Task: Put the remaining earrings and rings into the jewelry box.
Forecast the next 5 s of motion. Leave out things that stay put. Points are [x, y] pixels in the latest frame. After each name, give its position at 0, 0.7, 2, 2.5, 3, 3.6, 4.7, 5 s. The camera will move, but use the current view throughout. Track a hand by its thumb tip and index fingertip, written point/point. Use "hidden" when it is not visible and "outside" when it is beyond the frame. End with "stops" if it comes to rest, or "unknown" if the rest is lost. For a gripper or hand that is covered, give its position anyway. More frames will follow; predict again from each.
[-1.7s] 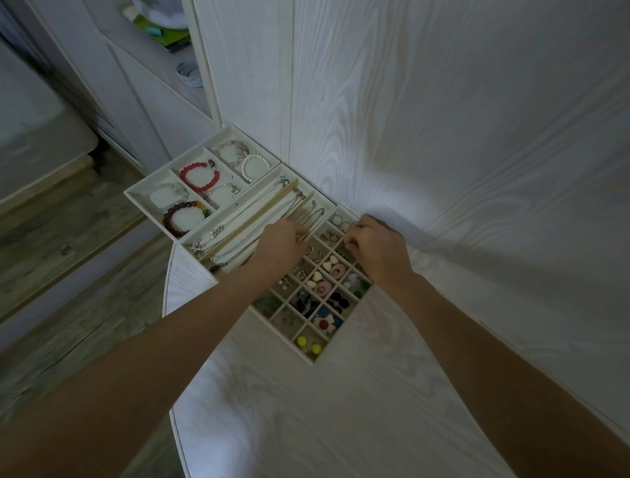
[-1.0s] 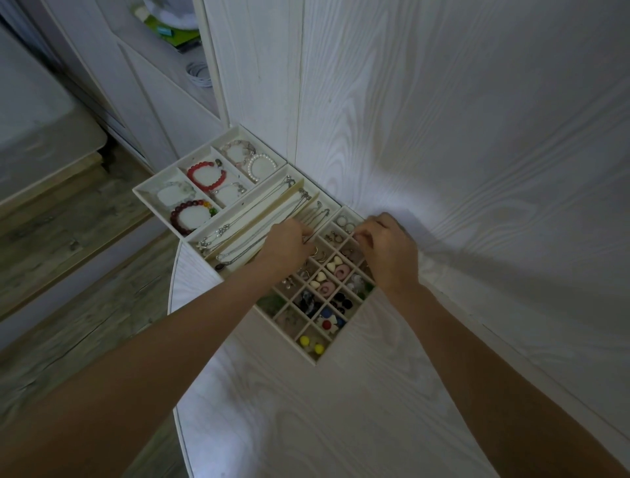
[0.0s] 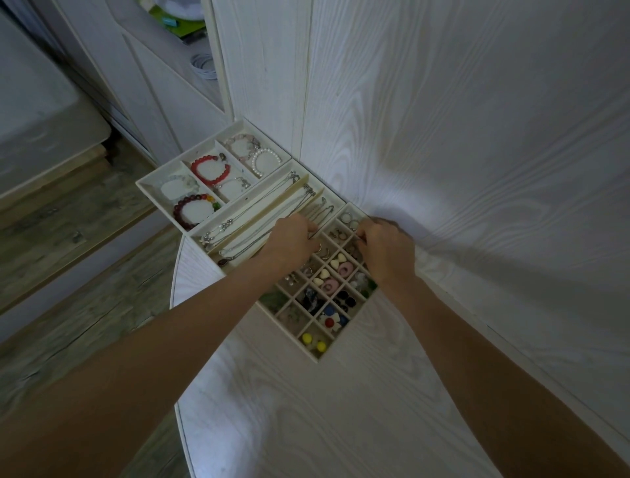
small silver ring: hidden hidden [320, 239] [330, 264] [344, 252] [343, 242] [361, 242] [359, 243]
left hand: [320, 238]/[318, 222] [319, 239]/[320, 228] [313, 211]/[341, 226] [310, 206]/[362, 246] [341, 250]/[344, 252] [339, 237]/[342, 244] [317, 237]/[316, 220] [317, 236]/[317, 219]
right hand: [361, 235]/[362, 240] [361, 256]/[361, 246] [373, 235]/[361, 226] [342, 257]/[335, 244] [345, 256]/[346, 250] [347, 245]/[342, 241] [366, 253]/[367, 250] [365, 247]/[365, 243]

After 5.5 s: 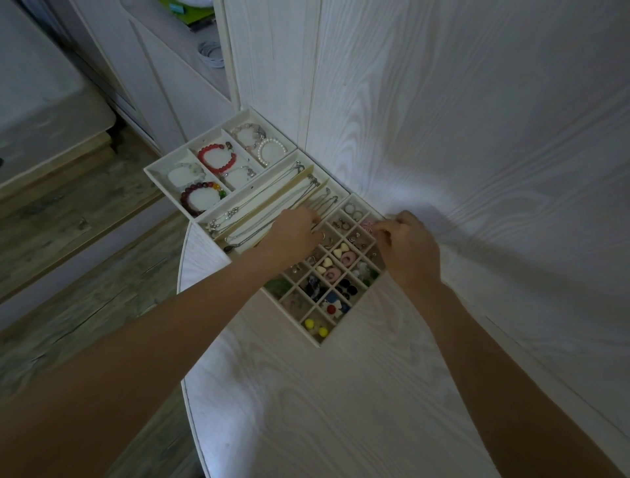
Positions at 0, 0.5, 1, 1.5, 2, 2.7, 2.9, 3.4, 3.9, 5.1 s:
left hand: [322, 226]/[320, 211] [323, 224]/[323, 217] [352, 246]/[364, 239] [353, 251]/[359, 246] [349, 246]/[368, 234] [333, 235]/[348, 221] [332, 234]/[347, 225] [333, 236]/[347, 217] [328, 230]/[330, 211] [326, 227]/[333, 210]
right hand: [379, 228]/[377, 229] [362, 246]/[365, 243] [368, 245]/[370, 242] [369, 242]/[369, 239] [381, 233]/[376, 234] [367, 245]/[361, 234] [367, 247]/[362, 237] [365, 242]/[360, 236] [360, 242]/[365, 241] [365, 245]/[357, 249]

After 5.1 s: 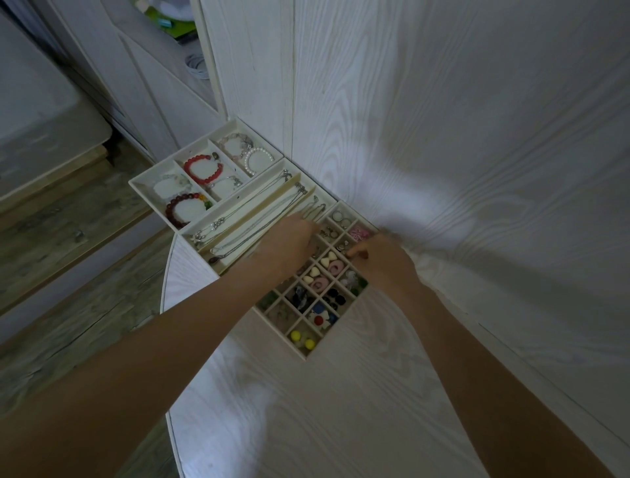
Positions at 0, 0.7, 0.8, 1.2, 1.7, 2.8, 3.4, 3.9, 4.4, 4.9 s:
right hand: [353, 254]/[345, 257] [352, 249]/[352, 253] [350, 249]/[356, 248] [358, 239]/[360, 248] [345, 245]/[354, 249] [356, 257]/[359, 252] [352, 247]/[356, 250] [349, 255]/[349, 252] [350, 242]/[352, 246] [352, 239]/[353, 241]

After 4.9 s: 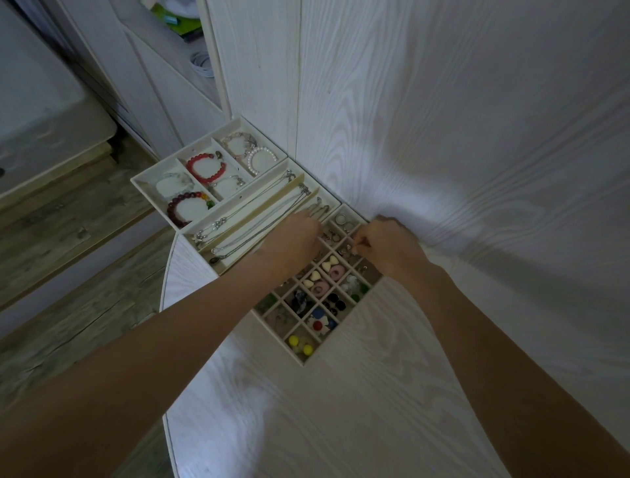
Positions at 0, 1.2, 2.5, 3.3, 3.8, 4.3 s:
left hand: [314, 235]/[319, 231] [314, 232]/[318, 227] [321, 200]/[368, 241] [304, 254]/[318, 243] stops
right hand: [355, 242]/[356, 244] [351, 242]/[346, 245] [344, 259]/[343, 255] [369, 267]/[365, 263] [371, 268]/[370, 261] [382, 266]/[384, 264]

